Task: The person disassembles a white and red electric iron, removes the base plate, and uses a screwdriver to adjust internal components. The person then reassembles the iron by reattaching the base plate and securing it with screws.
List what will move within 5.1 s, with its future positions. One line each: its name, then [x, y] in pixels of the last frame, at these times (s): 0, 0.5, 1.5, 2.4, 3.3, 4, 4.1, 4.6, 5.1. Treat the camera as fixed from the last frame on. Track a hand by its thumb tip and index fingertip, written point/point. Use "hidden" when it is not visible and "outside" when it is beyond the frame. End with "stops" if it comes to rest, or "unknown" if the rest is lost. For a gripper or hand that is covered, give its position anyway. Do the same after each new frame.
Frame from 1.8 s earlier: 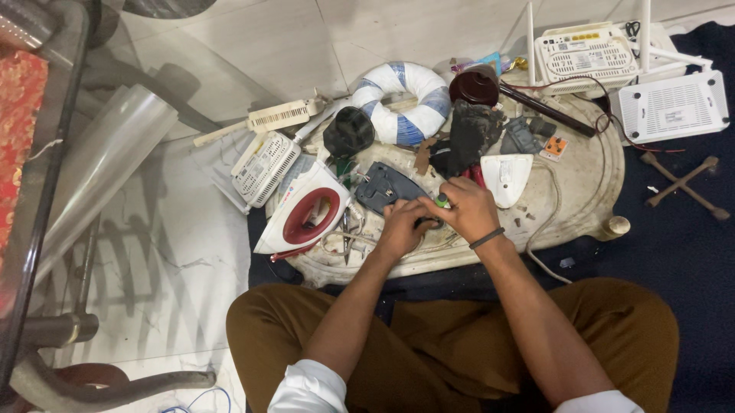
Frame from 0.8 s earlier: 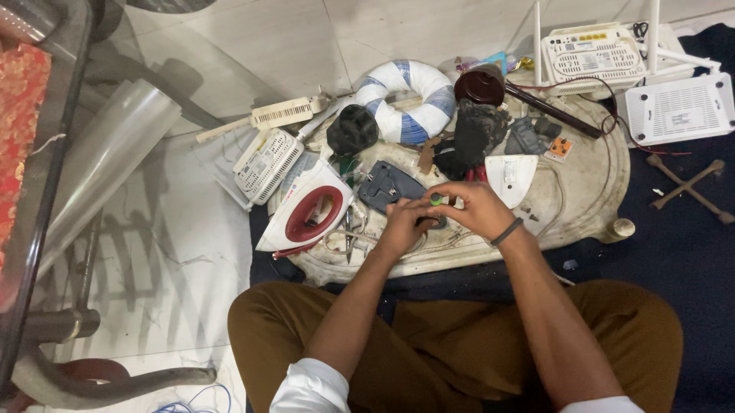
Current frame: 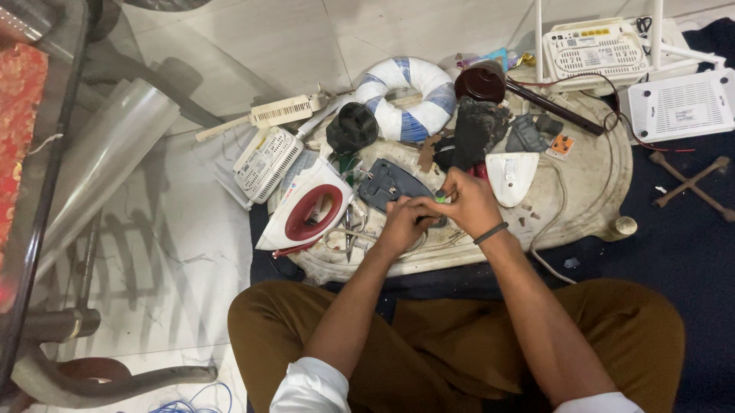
right hand: [422, 200]/[450, 192] [413, 206]/[439, 195] [438, 206]/[434, 189] [428, 208]/[433, 188] [429, 207]/[426, 183] [426, 207]/[439, 193] [423, 208]/[438, 194] [426, 201]/[441, 185] [429, 207]/[445, 193]

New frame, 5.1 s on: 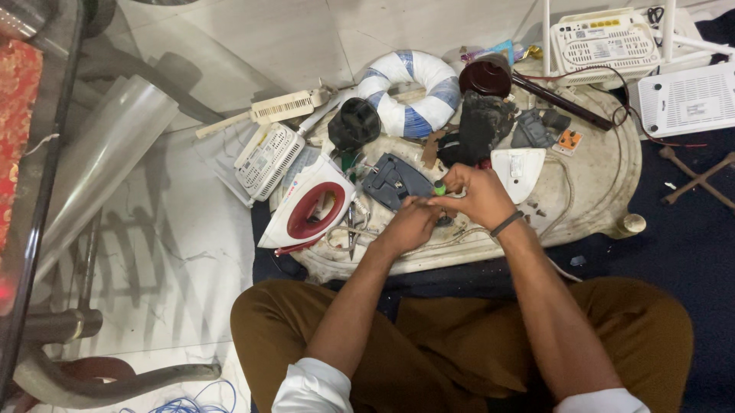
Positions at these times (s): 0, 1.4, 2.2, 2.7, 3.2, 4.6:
right hand: [432, 203]/[448, 190] [426, 209]/[450, 192] [441, 210]/[441, 192] [445, 201]/[431, 183] [434, 206]/[452, 187] [441, 191]/[437, 170]

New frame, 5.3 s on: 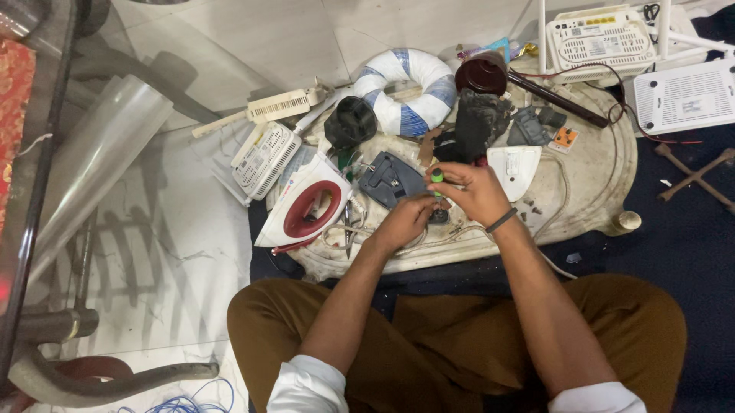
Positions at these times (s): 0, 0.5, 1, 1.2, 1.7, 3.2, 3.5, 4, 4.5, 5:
left hand: [435, 209]/[446, 204] [441, 209]/[444, 203] [439, 211]/[449, 206] [444, 212]/[450, 207] [444, 211]/[447, 200] [438, 211]/[443, 206] [434, 233]/[440, 206] stops
right hand: [433, 187]/[429, 171] [433, 199]/[435, 171] [436, 192]/[437, 177] [431, 188]/[449, 185] [439, 205]/[422, 180] [430, 197]/[431, 177] [436, 192]/[430, 172] [441, 194]/[443, 190] [424, 201]/[429, 200] [429, 220]/[430, 204]

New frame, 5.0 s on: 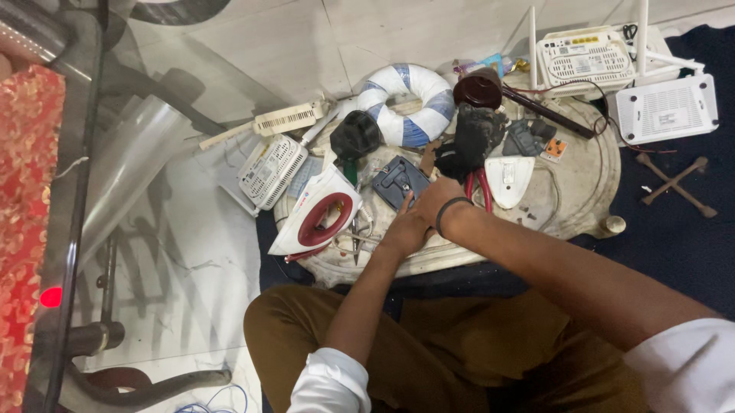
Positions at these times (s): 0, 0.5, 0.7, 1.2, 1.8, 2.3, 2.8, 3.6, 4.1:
right hand: [433, 223]/[433, 209] [437, 227]/[438, 217] [442, 227]/[444, 222] [449, 217]/[454, 211] [429, 233]/[433, 228] [430, 220]/[438, 221] [460, 215]/[457, 211] [430, 216]/[440, 213] [425, 219]/[435, 217]

